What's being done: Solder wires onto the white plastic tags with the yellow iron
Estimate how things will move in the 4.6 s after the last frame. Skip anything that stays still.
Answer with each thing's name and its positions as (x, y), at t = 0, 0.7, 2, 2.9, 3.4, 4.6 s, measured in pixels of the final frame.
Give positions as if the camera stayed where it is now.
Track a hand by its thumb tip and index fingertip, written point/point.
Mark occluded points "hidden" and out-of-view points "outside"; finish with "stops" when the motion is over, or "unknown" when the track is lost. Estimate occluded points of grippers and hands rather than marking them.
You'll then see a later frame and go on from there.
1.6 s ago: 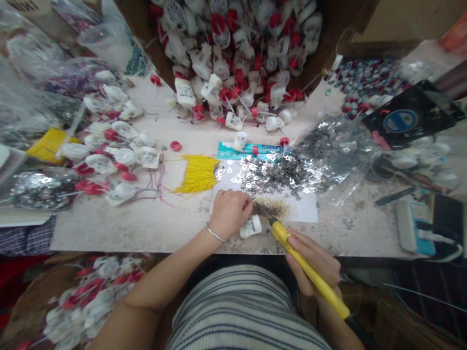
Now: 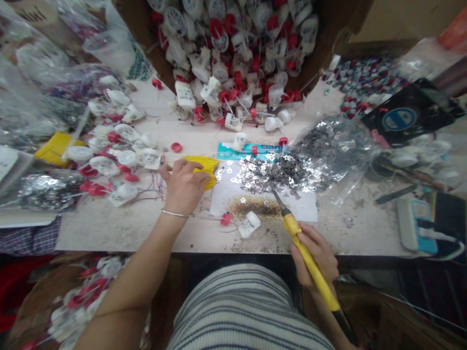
yellow soldering iron: (305, 253) (316, 270) (317, 273) (278, 229) (270, 227) (281, 238)
left hand: (207, 175)/(208, 181) (257, 202)/(255, 209) (260, 201)/(257, 209) (264, 225)/(262, 227) (221, 220)/(225, 220) (246, 230)/(249, 231)
right hand: (295, 247)/(301, 237) (304, 266)/(313, 251) (305, 265)/(315, 250) (267, 225)/(264, 230) (257, 223)/(257, 227) (270, 237)/(274, 236)

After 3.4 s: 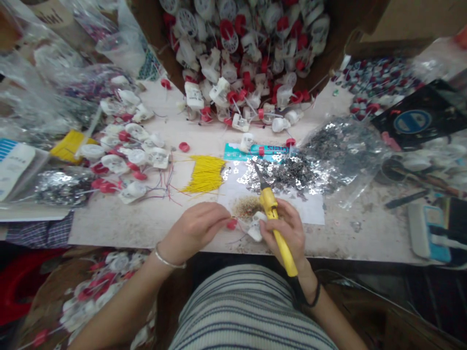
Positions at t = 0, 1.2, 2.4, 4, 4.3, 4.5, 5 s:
yellow soldering iron: (277, 228) (289, 241) (320, 306) (293, 238) (295, 237) (300, 244) (311, 247)
white plastic tag with red cap: (256, 227) (258, 220) (260, 223) (157, 234) hidden hidden hidden
white plastic tag with red cap: (247, 143) (247, 143) (247, 143) (247, 143) (247, 143) (247, 143) (236, 130)
left hand: (229, 220)/(233, 220) (253, 230)/(256, 232) (251, 230)/(254, 237) (162, 244)/(162, 225) (168, 224)/(163, 214) (238, 168)/(231, 163) (237, 135)/(237, 128)
right hand: (264, 224)/(264, 228) (278, 239)/(282, 238) (311, 299)/(302, 284) (278, 227)/(280, 237) (281, 227)/(283, 237) (285, 233)/(287, 243) (293, 235)/(299, 247)

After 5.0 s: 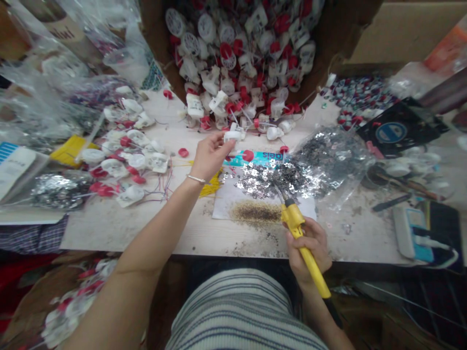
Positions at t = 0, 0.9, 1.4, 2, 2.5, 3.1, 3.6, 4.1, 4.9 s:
yellow soldering iron: (304, 248) (283, 230) (281, 236) (321, 291) (317, 294) (321, 292) (327, 277) (277, 234) (303, 252)
white plastic tag with red cap: (233, 138) (259, 218) (258, 219) (261, 217) (261, 216) (262, 217) (261, 217) (258, 223) (254, 224)
left hand: (234, 142)/(235, 136) (232, 253)/(232, 258) (254, 236)/(255, 238) (252, 223)/(254, 226) (252, 224)/(253, 226) (253, 222)/(254, 226) (254, 221)/(253, 215) (245, 212)/(247, 213) (247, 202)/(245, 205)
right hand: (287, 237)/(293, 248) (268, 224)/(272, 228) (262, 237)/(274, 241) (312, 288)/(308, 270) (310, 292)/(303, 271) (313, 287)/(307, 267) (313, 269)/(329, 253) (266, 226)/(265, 231) (291, 250)/(289, 231)

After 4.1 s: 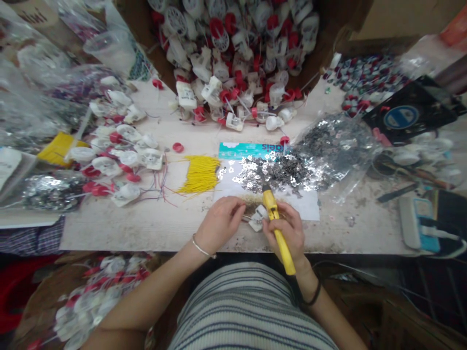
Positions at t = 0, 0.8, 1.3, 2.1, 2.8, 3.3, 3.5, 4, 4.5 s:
yellow soldering iron: (277, 229) (305, 247) (300, 244) (282, 225) (278, 211) (318, 259) (323, 267) (325, 266) (301, 241)
white plastic tag with red cap: (258, 219) (254, 219) (252, 220) (256, 229) stops
left hand: (244, 208)/(246, 208) (246, 197)/(244, 200) (245, 195)/(242, 201) (247, 210)/(243, 216) (215, 191)/(216, 193) (260, 199)/(263, 203) (263, 197)/(265, 202) (264, 197)/(262, 204) (254, 206)/(257, 211)
right hand: (266, 222)/(265, 227) (292, 245)/(290, 227) (291, 242)/(285, 225) (270, 217)/(271, 221) (272, 209)/(266, 203) (306, 253)/(313, 237) (311, 260)/(313, 246) (312, 258)/(314, 242) (287, 229)/(287, 239)

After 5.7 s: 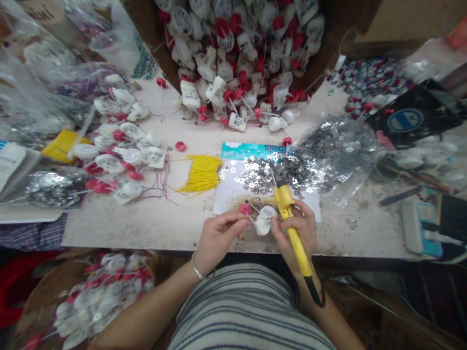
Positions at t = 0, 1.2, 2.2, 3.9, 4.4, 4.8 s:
yellow soldering iron: (292, 230) (281, 227) (276, 228) (320, 283) (274, 235) (286, 234)
white plastic tag with red cap: (265, 221) (258, 218) (256, 213) (255, 219) (253, 221) (213, 224)
thin yellow wire: (238, 218) (230, 207) hidden hidden hidden hidden
left hand: (248, 222)/(249, 220) (239, 215)/(237, 212) (255, 223)/(257, 224) (249, 225)/(248, 232) (253, 233)/(250, 218) (212, 237)/(211, 211)
right hand: (274, 221)/(281, 229) (269, 218)/(272, 225) (261, 222)/(268, 229) (307, 274)/(319, 264) (262, 228)/(261, 232) (270, 225)/(275, 234)

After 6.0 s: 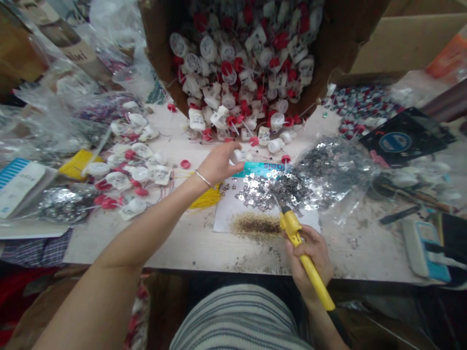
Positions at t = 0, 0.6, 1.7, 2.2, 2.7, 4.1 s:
yellow soldering iron: (304, 257) (307, 258) (284, 254) (279, 253) (261, 256) (322, 316)
white plastic tag with red cap: (239, 156) (253, 233) (256, 233) (256, 233) hidden (256, 233)
left hand: (242, 163)/(241, 150) (266, 247)/(247, 231) (232, 245)/(236, 246) (235, 251)/(236, 252) (238, 250)/(241, 253) (249, 244)/(249, 249)
right hand: (289, 246)/(294, 257) (290, 245)/(297, 258) (266, 246)/(273, 254) (265, 244)/(269, 253) (248, 253)/(254, 260) (310, 309)/(303, 292)

